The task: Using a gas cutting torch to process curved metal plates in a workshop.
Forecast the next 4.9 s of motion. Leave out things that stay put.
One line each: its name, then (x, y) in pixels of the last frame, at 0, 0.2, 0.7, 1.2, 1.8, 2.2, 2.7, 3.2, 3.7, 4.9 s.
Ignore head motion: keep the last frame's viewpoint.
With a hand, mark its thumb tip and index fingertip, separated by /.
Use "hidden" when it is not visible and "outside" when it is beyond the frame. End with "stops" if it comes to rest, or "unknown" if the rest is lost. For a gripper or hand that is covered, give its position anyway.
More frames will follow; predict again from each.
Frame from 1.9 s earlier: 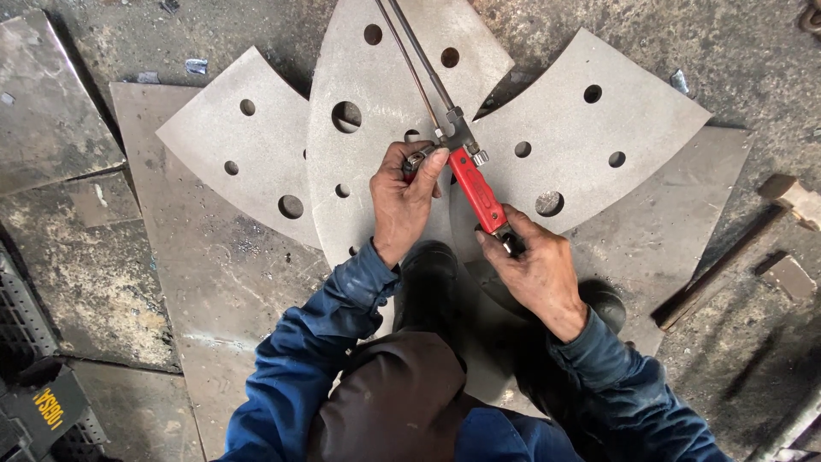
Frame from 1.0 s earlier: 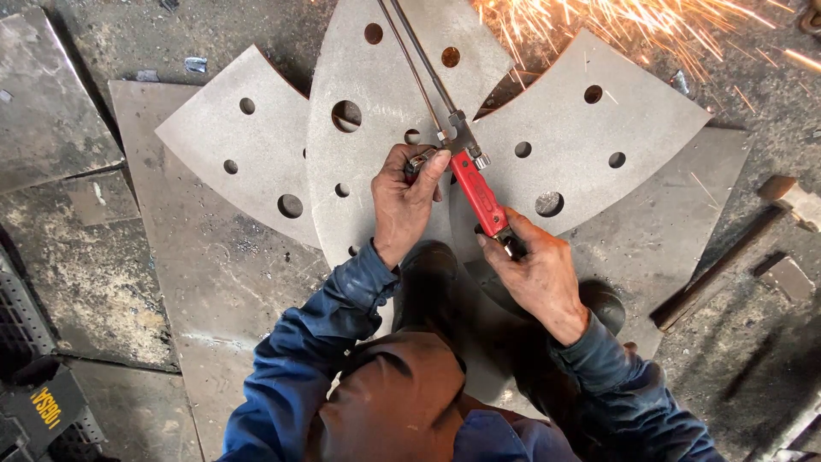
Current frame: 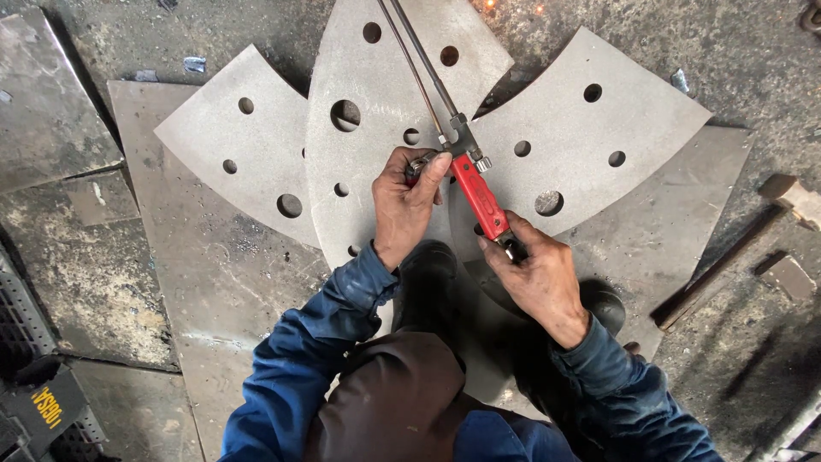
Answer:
red-handled gas cutting torch: (463, 160) (463, 161) (465, 164) (465, 165) (466, 167) (466, 168) (467, 170) (467, 172) (468, 172) (471, 177)
small metal-topped lighter: (416, 167) (416, 167) (417, 170) (418, 170) (419, 173) (419, 173) (418, 175) (420, 177) stops
left hand: (444, 161)/(437, 162) (444, 161)/(437, 164) (444, 163)/(438, 166) (445, 164)/(439, 167) (446, 165)/(442, 168) (447, 167)/(442, 169) (448, 168)/(443, 170) (449, 171)/(443, 174) stops
right hand: (486, 243)/(496, 210) (486, 245)/(497, 211) (486, 247)/(496, 212) (486, 248)/(497, 214) (488, 248)/(495, 214) (488, 250)/(499, 215) (488, 252)/(498, 218) (490, 255)/(502, 221) stops

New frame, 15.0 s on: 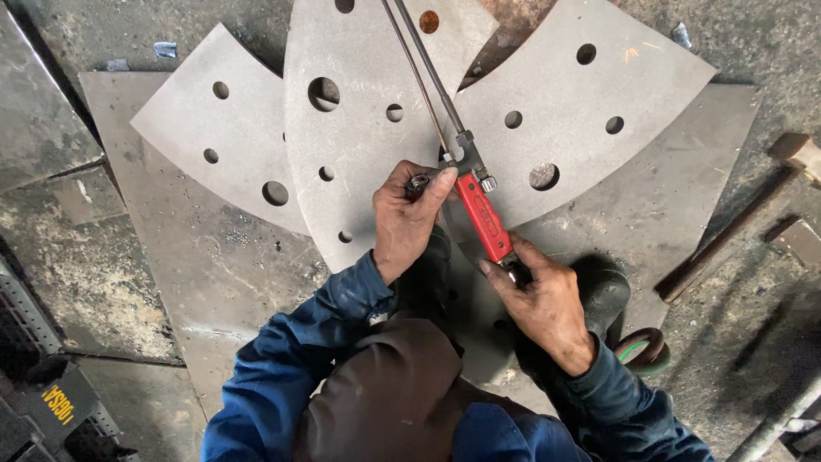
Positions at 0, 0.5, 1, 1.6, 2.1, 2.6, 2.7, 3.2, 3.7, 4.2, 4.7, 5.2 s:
red-handled gas cutting torch: (467, 180) (468, 181) (468, 183) (470, 185) (469, 186) (471, 187) (472, 187) (478, 184) (587, 158) (633, 175) (628, 184) (623, 190)
small metal-topped lighter: (416, 184) (417, 185) (417, 186) (417, 189) (418, 191) (420, 191) (421, 191) (436, 197) (488, 250) (579, 320) stops
left hand: (448, 176)/(441, 184) (448, 178)/(441, 186) (448, 179)/(440, 190) (448, 179)/(439, 197) (448, 182)/(438, 201) (452, 182)/(442, 198) (456, 182)/(443, 193) (465, 191)/(455, 167) (520, 266)/(510, 235) (606, 354)/(601, 311) (604, 337)/(583, 304) (600, 335)/(585, 301)
right hand: (487, 267)/(503, 231) (487, 269)/(503, 233) (488, 271)/(504, 234) (489, 272)/(505, 234) (490, 273)/(503, 236) (490, 274)/(505, 236) (490, 273)/(504, 237) (496, 271)/(510, 239) (600, 279)/(586, 242) (647, 301)/(622, 270) (643, 312)/(614, 279) (638, 314)/(609, 280)

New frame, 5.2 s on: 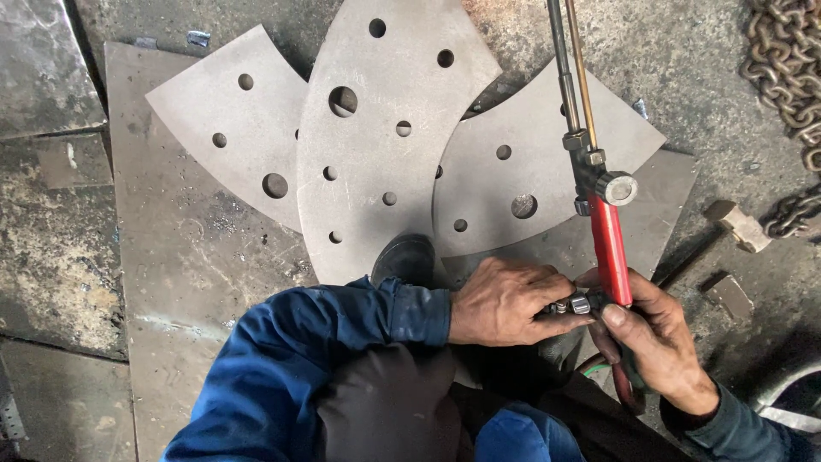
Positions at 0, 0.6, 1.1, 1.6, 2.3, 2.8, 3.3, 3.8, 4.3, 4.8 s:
red-handled gas cutting torch: (602, 201) (598, 203) (600, 206) (591, 218) (570, 195) (581, 204) (511, 193) (506, 189) (504, 188) (502, 180)
small metal-topped lighter: (555, 309) (554, 309) (527, 222) (532, 217) (515, 209) (493, 206) (469, 203) (465, 196) (463, 195) (459, 186)
left hand: (576, 325)/(564, 297) (577, 327)/(562, 298) (569, 255)/(576, 224) (558, 232)/(584, 223) (544, 212)/(555, 222) (549, 237)/(548, 249) (503, 202)/(495, 174) (493, 193)/(491, 172) (492, 192)/(488, 170) (491, 183)/(486, 161)
right hand: (609, 308)/(584, 283) (608, 310)/(582, 283) (612, 315)/(581, 289) (619, 327)/(578, 303) (591, 291)/(562, 281) (587, 296)/(573, 276) (529, 272)/(540, 245) (519, 268)/(536, 244) (515, 267)/(532, 240) (513, 264)/(530, 243)

